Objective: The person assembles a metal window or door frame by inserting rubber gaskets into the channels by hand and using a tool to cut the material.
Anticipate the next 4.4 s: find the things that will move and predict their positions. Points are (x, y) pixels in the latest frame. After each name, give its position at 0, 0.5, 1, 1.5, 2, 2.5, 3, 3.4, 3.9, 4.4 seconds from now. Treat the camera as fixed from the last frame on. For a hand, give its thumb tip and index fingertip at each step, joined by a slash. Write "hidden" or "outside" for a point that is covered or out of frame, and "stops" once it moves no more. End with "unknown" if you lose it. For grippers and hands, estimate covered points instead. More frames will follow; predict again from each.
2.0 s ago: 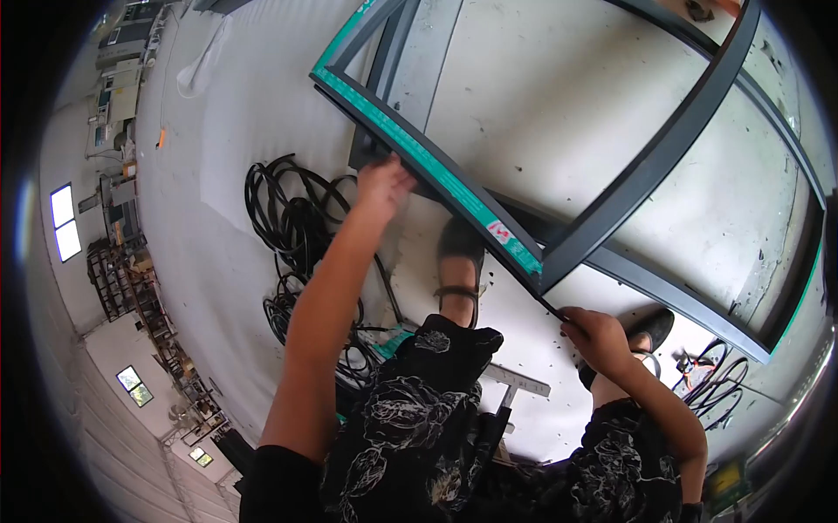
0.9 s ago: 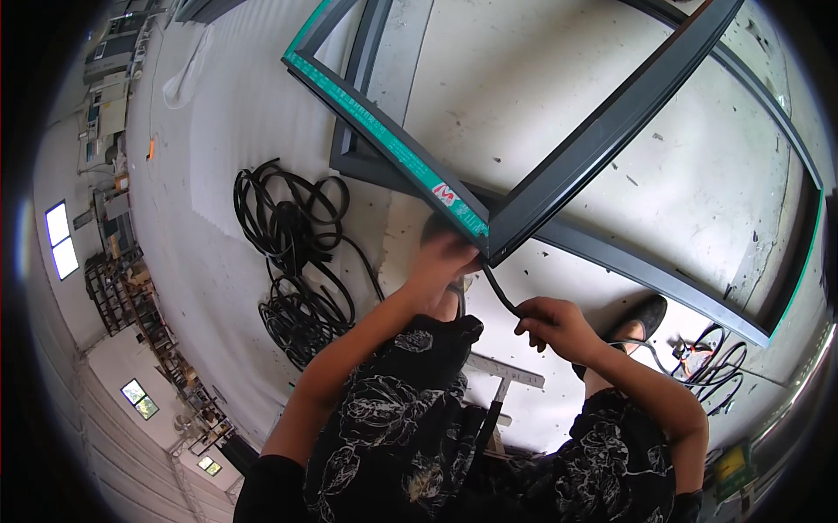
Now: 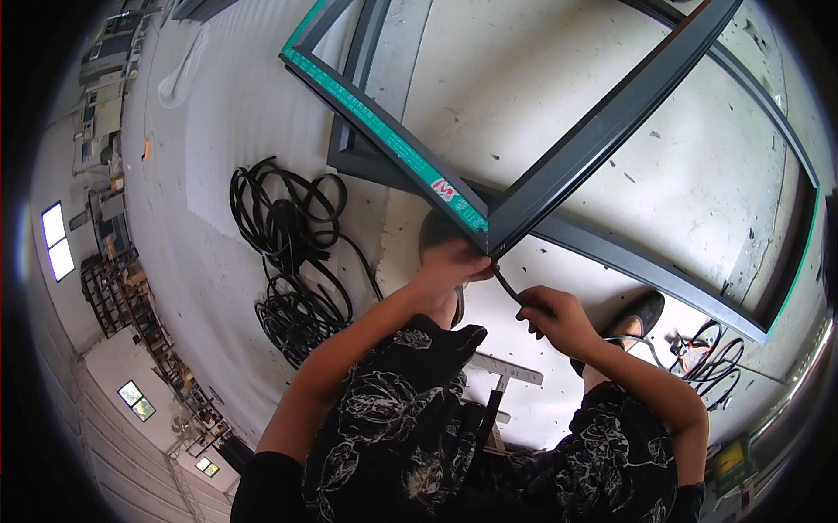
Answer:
dark gray metal frame with green tape: (596, 141) (601, 136) (631, 89) (630, 70) (632, 162) (685, 203) (670, 215) (672, 216) (680, 210) (680, 210)
black rubber gasket strip: (511, 292) (521, 288) (546, 318) (546, 318) (546, 318) (546, 318) (546, 318) (585, 303) (637, 309) (601, 307)
left hand: (481, 254)/(486, 248) (399, 168)/(406, 167) (410, 171)/(445, 178) (330, 181)/(365, 189) (318, 210)/(341, 217) (357, 168)/(386, 184) (481, 127)/(521, 143) (494, 230)/(508, 242) (467, 244)/(480, 258) (484, 246)/(500, 262)
right hand: (526, 312)/(521, 304) (537, 311)/(532, 299) (622, 88)/(632, 80) (549, 78)/(578, 91) (509, 176)/(542, 190) (601, 179)/(622, 200) (714, 174)/(721, 196) (742, 240)/(746, 230) (689, 358)/(694, 351) (682, 354)/(694, 338)

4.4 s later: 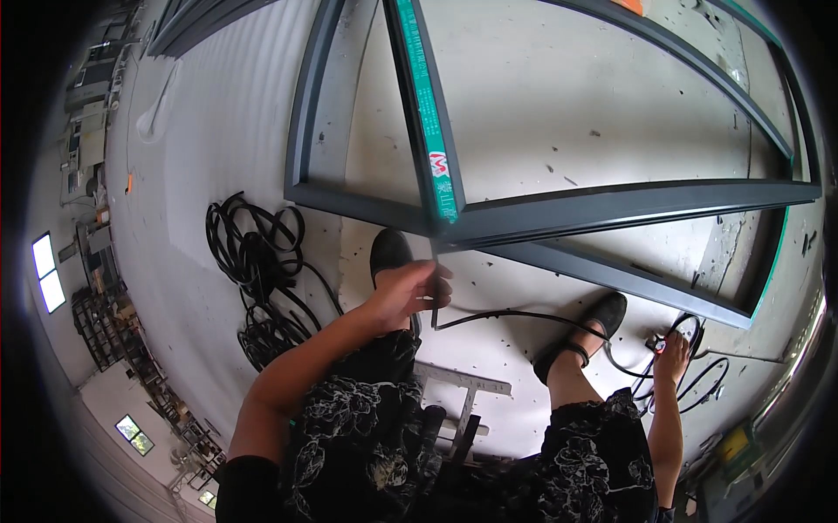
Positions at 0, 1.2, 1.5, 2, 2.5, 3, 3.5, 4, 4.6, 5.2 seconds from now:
black rubber gasket strip: (484, 314) (376, 275) (346, 262) (357, 263) (350, 253) (375, 274) (407, 276) (391, 291) (375, 244) (386, 247)
orange-handled cutters: (661, 344) (457, 278) (458, 278) (462, 278) (466, 276) (538, 278) (639, 247) stops
left hand: (428, 264)/(446, 278) (434, 267)/(435, 270) (435, 260)/(433, 264) (433, 266)/(429, 269) (433, 269)/(425, 270) (430, 271)/(432, 278) (443, 263)/(449, 254) (443, 247)/(448, 242) (437, 215)/(429, 220) (433, 202)/(423, 208)
right hand: (662, 352)/(673, 335) (488, 306)/(486, 288) (490, 307)/(489, 294) (486, 306)/(484, 294) (488, 303)/(490, 289) (551, 300)/(553, 282) (638, 262)/(653, 240) (454, 304)/(457, 282) (484, 273)/(468, 251) (484, 273)/(475, 252)

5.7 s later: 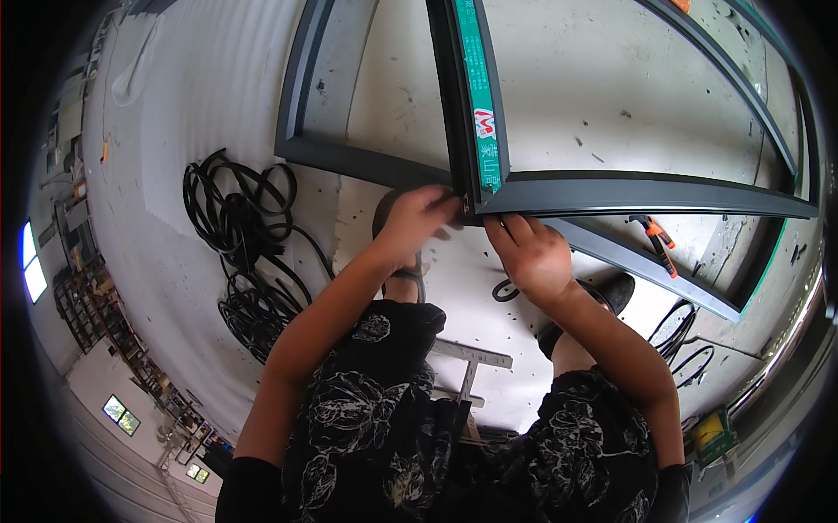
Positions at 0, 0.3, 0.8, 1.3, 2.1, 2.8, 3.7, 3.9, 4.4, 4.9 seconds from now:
dark gray metal frame with green tape: (642, 192) (641, 192) (639, 193) (636, 189) (639, 189) (639, 191) (513, 177) (512, 173) (521, 180) (521, 180)
black rubber gasket strip: (478, 222) (478, 223) (478, 221) (478, 218) (481, 216) (678, 126) (529, 115) (523, 129) (542, 204) (552, 213)
left hand: (455, 199)/(457, 201) (459, 213)/(465, 217) (461, 230)/(465, 216) (463, 226)/(463, 218) (476, 218)/(478, 217) (463, 219)/(464, 221) (323, 141)/(328, 147) (315, 146)/(323, 147) (333, 146)/(339, 151) (360, 153)/(365, 158)
right hand: (506, 242)/(494, 218) (507, 241)/(497, 220) (508, 241)/(496, 219) (509, 235)/(494, 216) (508, 236)/(495, 217) (730, 172)/(734, 177) (632, 196)/(649, 213) (666, 202)/(669, 193) (693, 292)/(697, 279) (706, 301)/(709, 294)

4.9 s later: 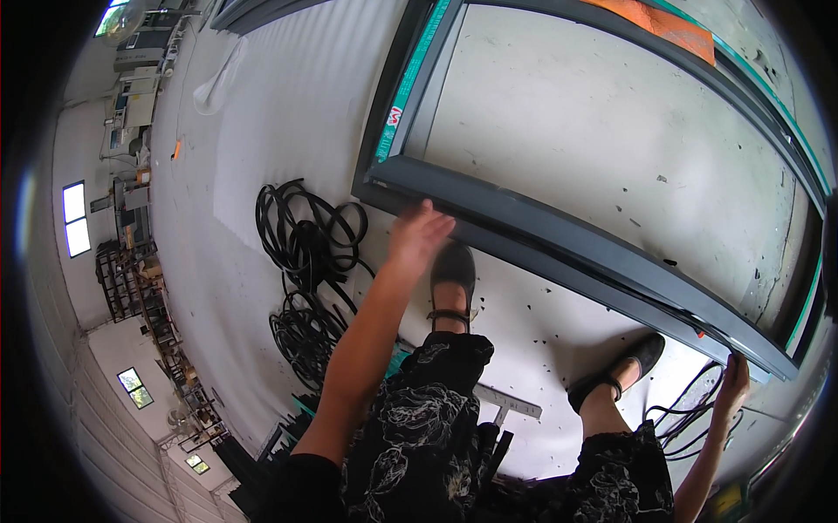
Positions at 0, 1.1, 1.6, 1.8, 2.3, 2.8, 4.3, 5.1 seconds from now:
black rubber gasket strip: (589, 272) (605, 286) (604, 279) (605, 277) (613, 280) (612, 282) (655, 298) (651, 295)
left hand: (427, 205)/(431, 209) (450, 210)/(452, 215) (483, 226)/(480, 230) (481, 224)/(481, 228) (523, 240)/(528, 248) (540, 250)/(541, 255) (595, 266)/(592, 273) (538, 237)/(543, 245)
right hand: (734, 360)/(737, 352) (749, 375)/(744, 390) (755, 362)/(745, 374) (750, 357)/(742, 369) (745, 356)/(740, 359) (744, 352)/(740, 355) (733, 347)/(738, 350) (731, 345)/(736, 349)

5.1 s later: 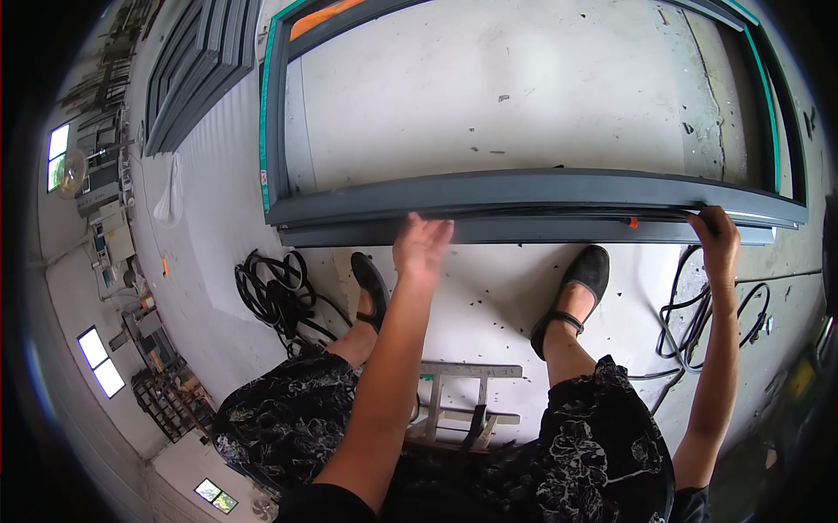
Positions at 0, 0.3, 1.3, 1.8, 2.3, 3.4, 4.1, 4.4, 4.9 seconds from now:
black rubber gasket strip: (550, 211) (560, 208) (587, 209) (603, 207) (605, 208) (610, 210) (640, 209) (651, 209) (656, 211)
left hand: (411, 211)/(429, 216) (403, 211)/(430, 217) (489, 210)/(494, 215) (528, 210)/(531, 216) (559, 211)/(560, 214) (477, 223)/(487, 231) (605, 210)/(606, 212) (621, 211)/(624, 211) (635, 209)/(633, 209)

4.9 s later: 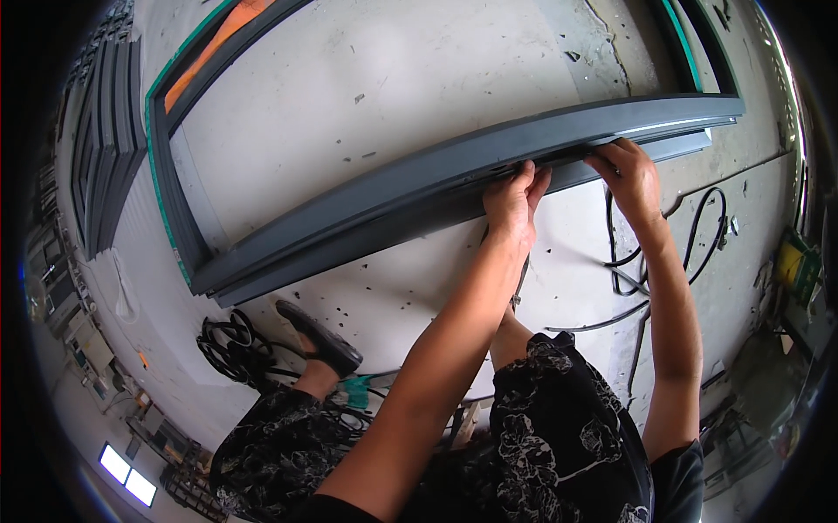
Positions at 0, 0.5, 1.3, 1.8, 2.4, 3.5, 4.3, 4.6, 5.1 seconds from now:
dark gray metal frame with green tape: (429, 170) (429, 170) (416, 194) (435, 199) (347, 156) (339, 142) (343, 143) (345, 144) (349, 153)
black rubber gasket strip: (557, 156) (538, 162) (580, 163) (588, 181) (437, 190) (420, 208) (429, 213) (434, 211) (441, 217)
left hand: (532, 161)/(531, 162) (363, 220)/(371, 219) (273, 213)/(285, 220) (246, 221)/(262, 225) (219, 138)/(211, 153) (300, 144)/(314, 147) (329, 157)/(343, 161) (344, 165)/(357, 168) (381, 185)/(385, 184)
right hand: (595, 161)/(600, 153) (607, 171)/(612, 160) (604, 110)/(624, 131) (598, 135)/(627, 159) (439, 178)/(461, 178) (531, 274)/(518, 253) (542, 282)/(531, 261) (542, 280)/(530, 257) (546, 279)/(525, 262)

